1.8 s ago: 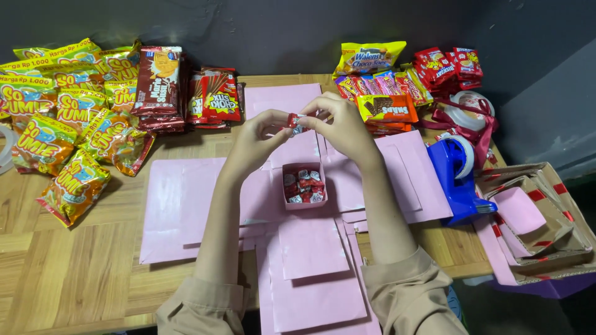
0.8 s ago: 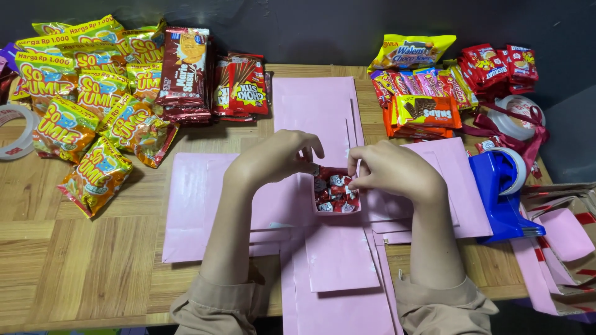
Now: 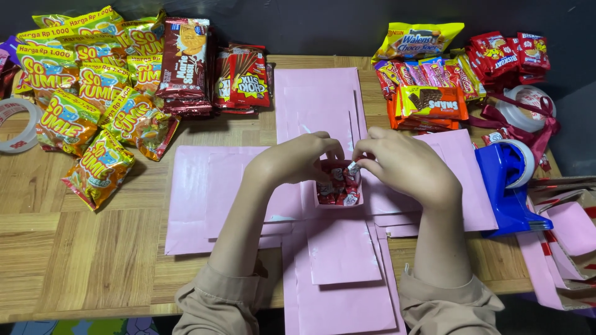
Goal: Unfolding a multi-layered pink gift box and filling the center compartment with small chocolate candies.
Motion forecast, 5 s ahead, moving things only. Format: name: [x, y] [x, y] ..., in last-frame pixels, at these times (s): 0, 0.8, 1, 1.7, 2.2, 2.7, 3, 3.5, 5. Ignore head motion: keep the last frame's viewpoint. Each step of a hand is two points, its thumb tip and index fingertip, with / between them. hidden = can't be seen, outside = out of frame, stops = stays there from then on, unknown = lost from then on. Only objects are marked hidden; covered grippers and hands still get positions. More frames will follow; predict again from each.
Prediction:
small pink box lid: [573, 228] [573, 228] [573, 228] [573, 228] [573, 228] [573, 228] [573, 228] [573, 228] outside
left hand: [322, 180]/[338, 159] [320, 184]/[326, 173] [323, 182]/[329, 168] [306, 159]/[307, 149] [305, 160]/[305, 144] [313, 159]/[312, 144] [316, 158]/[318, 145] [397, 149]/[415, 146] [540, 243]/[549, 236]
right hand: [362, 164]/[362, 163] [355, 180]/[356, 181] [352, 179]/[355, 181] [344, 196]/[322, 192] [337, 194]/[327, 179] [336, 198]/[329, 194] [335, 202]/[327, 194] [364, 182]/[367, 174] [579, 228]/[584, 234]

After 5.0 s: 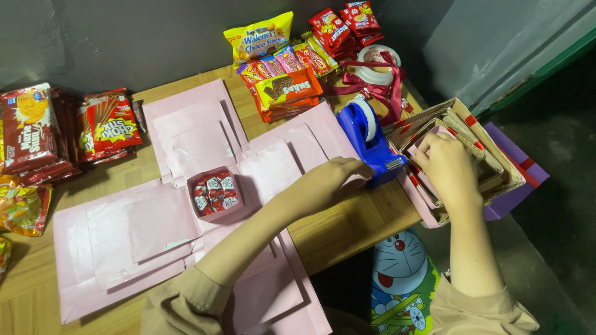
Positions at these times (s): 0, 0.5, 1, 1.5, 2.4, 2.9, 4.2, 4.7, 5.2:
small pink box lid: [432, 141] [295, 139] [253, 171] [246, 174] [197, 195] [206, 196] [204, 192] [207, 192] [200, 193]
left hand: [363, 182]/[370, 173] [251, 156]/[262, 140] [157, 172]/[163, 160] [158, 171]/[162, 160] [157, 172]/[160, 165] [154, 173]/[157, 165] [167, 181]/[169, 175] [172, 181]/[173, 177] [140, 180]/[167, 178]
right hand: [419, 154]/[425, 158] [286, 165]/[286, 170] [277, 189]/[264, 144] [255, 197]/[241, 144] [175, 218]/[163, 205] [214, 223]/[169, 194] [203, 196]/[199, 163] [208, 170]/[212, 172] [210, 169]/[212, 174]

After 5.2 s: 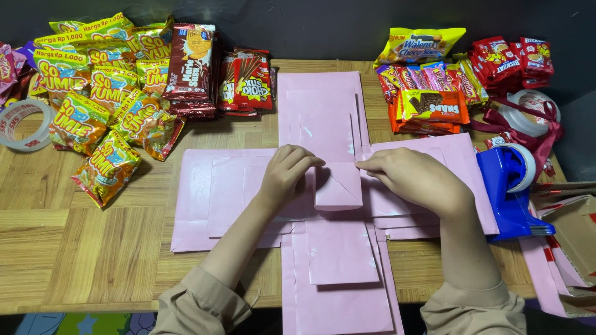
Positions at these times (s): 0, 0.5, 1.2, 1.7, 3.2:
small pink box lid: [338, 185] [337, 186] [336, 186] [337, 186] [346, 197]
left hand: [300, 156]/[323, 162] [293, 159]/[317, 161] [294, 156]/[313, 166] [296, 156]/[313, 166] [391, 105]/[405, 97]
right hand: [371, 170]/[363, 173] [360, 183]/[337, 178] [368, 190]/[345, 196] [377, 192]/[361, 204] [429, 81]/[426, 76]

